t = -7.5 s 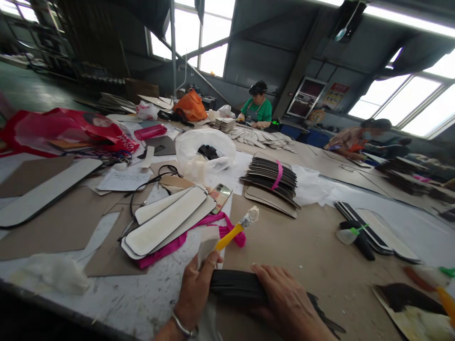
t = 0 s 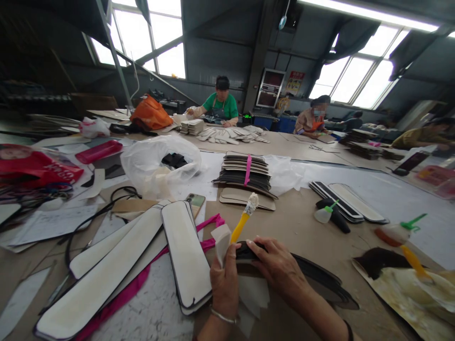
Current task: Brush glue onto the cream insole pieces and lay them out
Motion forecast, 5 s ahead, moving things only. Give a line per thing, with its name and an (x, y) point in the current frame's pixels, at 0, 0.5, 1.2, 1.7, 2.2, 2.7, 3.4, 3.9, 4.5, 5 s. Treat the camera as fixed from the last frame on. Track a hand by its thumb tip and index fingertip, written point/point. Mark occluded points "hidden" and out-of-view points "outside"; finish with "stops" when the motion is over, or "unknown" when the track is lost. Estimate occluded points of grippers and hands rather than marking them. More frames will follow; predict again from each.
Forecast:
yellow-handled glue brush: (243, 221) (242, 221) (241, 219) (242, 219) (242, 218) (242, 218) (245, 213) (244, 215) (246, 214) (224, 223)
bunch of thin cream strips: (222, 243) (221, 244) (222, 244) (223, 243) (223, 242) (223, 242) (228, 233) (227, 232) (227, 231) (206, 244)
stack of plain black-edged insole pieces: (295, 270) (296, 270) (294, 266) (296, 264) (294, 262) (294, 262) (298, 266) (296, 267) (289, 263) (287, 279)
left hand: (233, 244)/(238, 244) (232, 245)/(238, 244) (232, 243)/(239, 246) (233, 243)/(238, 245) (232, 243)/(238, 244) (233, 243)/(239, 244) (235, 235)/(239, 238) (236, 235)/(242, 241) (236, 233)/(243, 240) (210, 245)/(214, 242)
right hand: (257, 260)/(247, 244) (253, 242)/(247, 241) (250, 239)/(248, 245) (250, 236)/(248, 242) (251, 236)/(250, 241) (252, 234)/(252, 240) (258, 227)/(255, 239) (355, 266)/(351, 265) (315, 283)/(318, 263) unknown

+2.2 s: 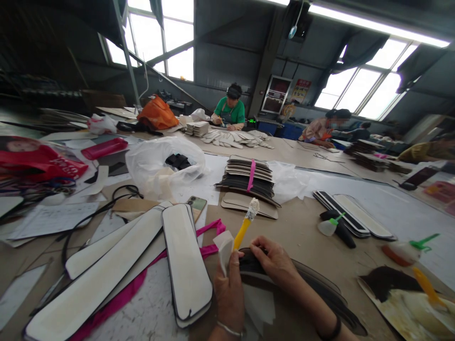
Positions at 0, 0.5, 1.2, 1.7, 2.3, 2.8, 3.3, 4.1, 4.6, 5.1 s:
yellow-handled glue brush: (245, 226) (245, 226) (247, 221) (247, 223) (248, 223) (226, 230) (181, 240) (259, 311) outside outside
bunch of thin cream strips: (224, 250) (224, 250) (230, 241) (228, 240) (229, 238) (206, 252) (142, 277) (212, 329) hidden hidden
stack of plain black-edged insole pieces: (299, 278) (299, 278) (302, 283) (298, 282) (290, 278) (289, 295) (287, 314) (271, 312) stops
left hand: (233, 252)/(239, 253) (234, 252)/(240, 254) (236, 244)/(241, 247) (238, 244)/(243, 250) (238, 241)/(244, 249) (210, 254)/(215, 250) (165, 269)/(173, 267) (223, 334)/(219, 334) unknown
right hand: (254, 246)/(251, 251) (255, 244)/(254, 251) (261, 237)/(258, 249) (363, 286)/(358, 284) (319, 301)/(322, 280) unknown

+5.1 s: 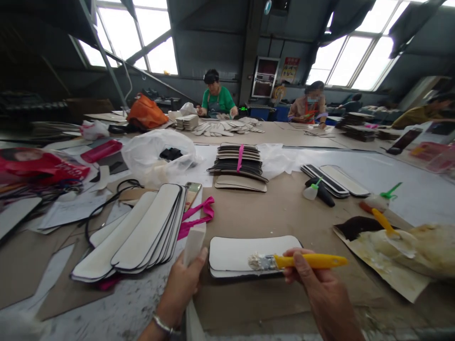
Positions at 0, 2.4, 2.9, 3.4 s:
yellow-handled glue brush: (295, 261) (450, 247) (407, 244) hidden
right hand: (295, 255)/(288, 254) (429, 240)/(431, 240) (398, 238)/(397, 243) unknown

